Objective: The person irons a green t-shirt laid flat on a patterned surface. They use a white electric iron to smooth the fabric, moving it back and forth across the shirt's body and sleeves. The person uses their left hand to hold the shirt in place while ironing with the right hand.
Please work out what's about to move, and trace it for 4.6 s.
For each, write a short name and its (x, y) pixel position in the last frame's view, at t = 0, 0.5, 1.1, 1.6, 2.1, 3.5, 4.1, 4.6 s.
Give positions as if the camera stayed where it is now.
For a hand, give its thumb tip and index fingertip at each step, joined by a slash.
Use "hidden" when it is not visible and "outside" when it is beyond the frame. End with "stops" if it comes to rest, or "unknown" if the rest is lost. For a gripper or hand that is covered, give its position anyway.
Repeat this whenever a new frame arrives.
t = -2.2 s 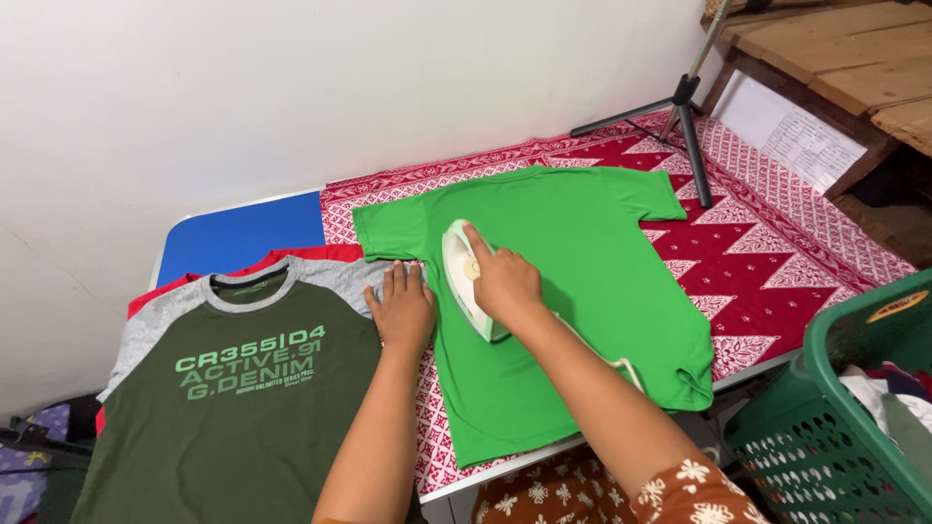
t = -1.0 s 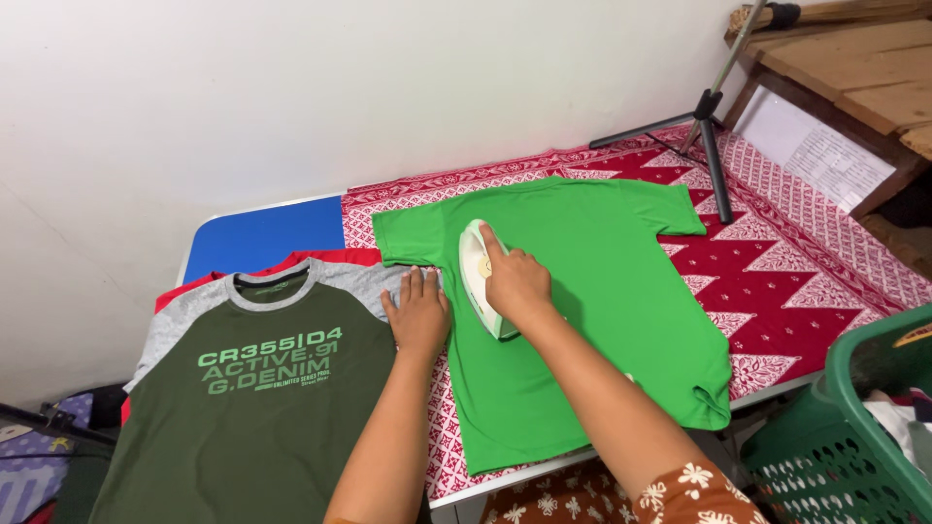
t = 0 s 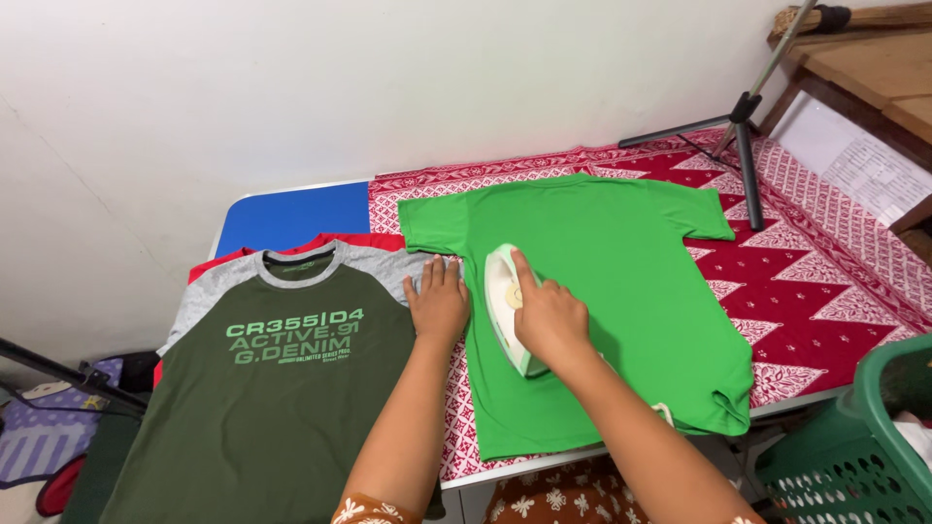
white and mint electric iron: (513, 309) (504, 255) (505, 319) (510, 347) (493, 275) (495, 286) (502, 318) (511, 349)
left hand: (460, 283)/(452, 260) (459, 282)/(450, 260) (458, 284)/(451, 262) (459, 285)/(451, 261) (457, 282)/(449, 260) (439, 282)/(425, 262) (457, 284)/(447, 263) (476, 296)/(467, 270)
right hand: (527, 309)/(520, 248) (515, 254)/(507, 201) (519, 324)/(512, 260) (528, 350)/(519, 283) (500, 275)/(499, 218) (500, 284)/(504, 229) (509, 320)/(513, 260) (517, 353)/(526, 289)

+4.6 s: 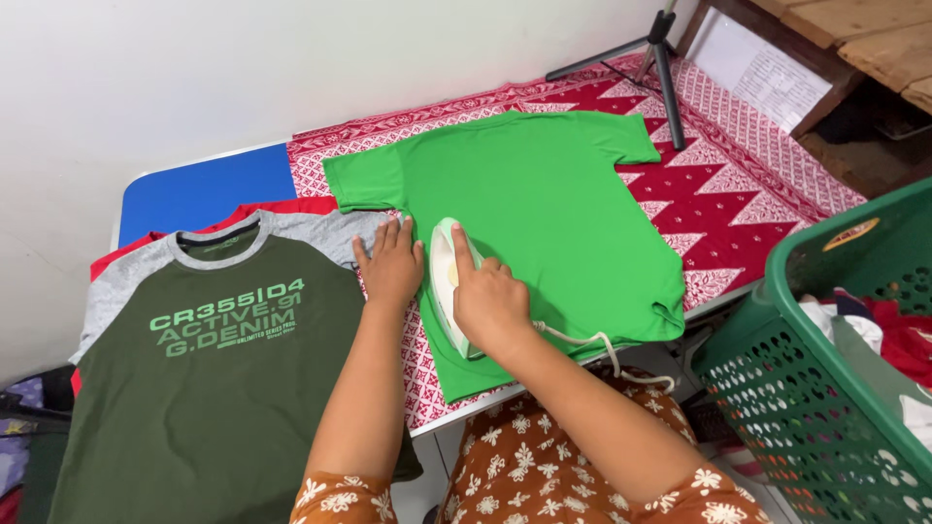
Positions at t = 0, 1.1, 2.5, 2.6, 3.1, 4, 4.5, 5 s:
white and mint electric iron: (456, 287) (551, 282) (610, 248) (605, 239) (595, 208) (606, 188) (761, 130) (771, 138)
left hand: (417, 245)/(405, 219) (417, 246)/(408, 221) (439, 243)/(432, 217) (443, 244)/(436, 217) (446, 248)/(441, 221) (449, 246)/(447, 221) stops
right hand: (463, 290)/(462, 226) (566, 284)/(569, 224) (627, 249)/(629, 190) (622, 241)/(624, 182) (597, 203)/(614, 150) (617, 161)/(636, 155) (719, 157)/(756, 133) (716, 163)/(759, 145)

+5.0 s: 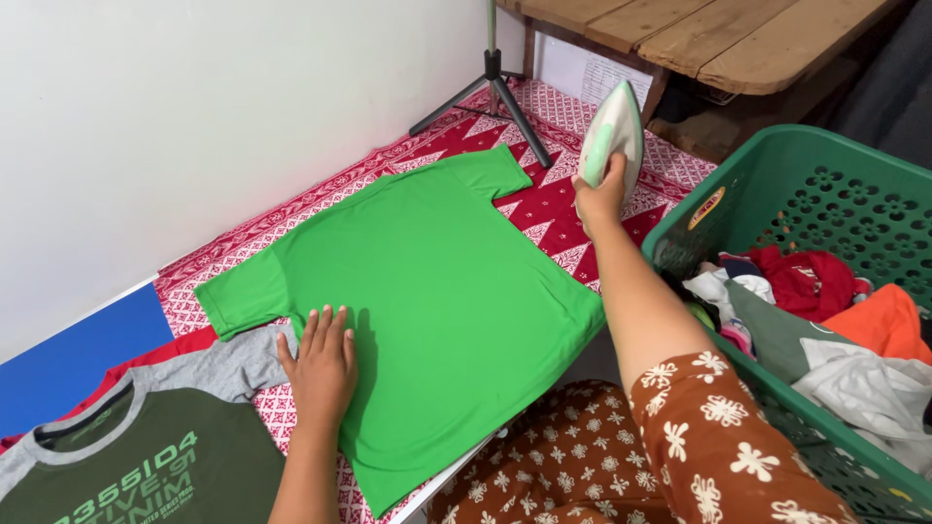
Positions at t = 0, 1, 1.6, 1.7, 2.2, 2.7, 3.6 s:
white and mint electric iron: (612, 146) (603, 170) stops
bright green t-shirt: (428, 310) (428, 310) (428, 310) (418, 296) (418, 291) (424, 292) (412, 361)
left hand: (347, 336)/(340, 311) (491, 243)/(481, 214) (509, 209)/(503, 193) (510, 205)/(502, 190) (484, 201)/(487, 166) (462, 201)/(454, 182) (354, 163)/(336, 142)
right hand: (573, 179)/(602, 154) (505, 256)/(518, 221) (506, 261)/(514, 234) (506, 263)/(515, 236) (506, 263)/(516, 233) (504, 259)/(512, 232) (432, 178)/(425, 171)

